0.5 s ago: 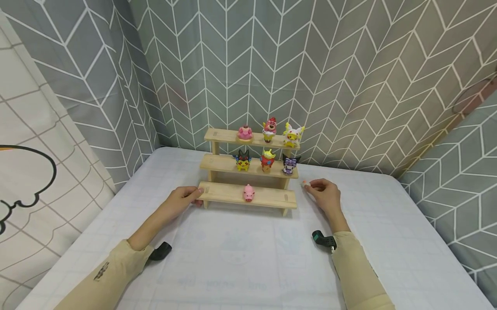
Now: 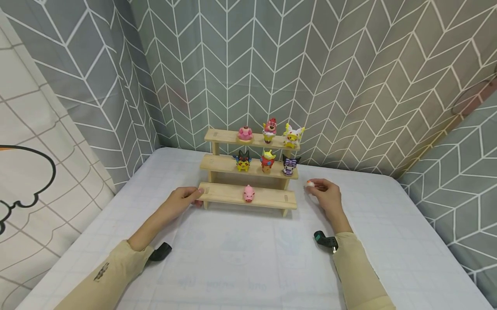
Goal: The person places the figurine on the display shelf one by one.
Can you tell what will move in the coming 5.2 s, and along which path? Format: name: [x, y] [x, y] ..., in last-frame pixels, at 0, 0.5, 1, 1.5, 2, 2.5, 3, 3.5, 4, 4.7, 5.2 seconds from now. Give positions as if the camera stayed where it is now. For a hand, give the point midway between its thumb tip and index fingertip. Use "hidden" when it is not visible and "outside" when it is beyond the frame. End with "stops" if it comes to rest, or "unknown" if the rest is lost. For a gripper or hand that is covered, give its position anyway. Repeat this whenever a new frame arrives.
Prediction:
small white duck figurine: [310, 184] [311, 183] [317, 168] [315, 155] [299, 157] [283, 174] [276, 184] [275, 193] stops
right hand: [310, 185] [310, 183] [316, 169] [315, 155] [298, 159] [282, 176] [274, 187] [273, 197] [275, 198] [285, 197] [308, 192]

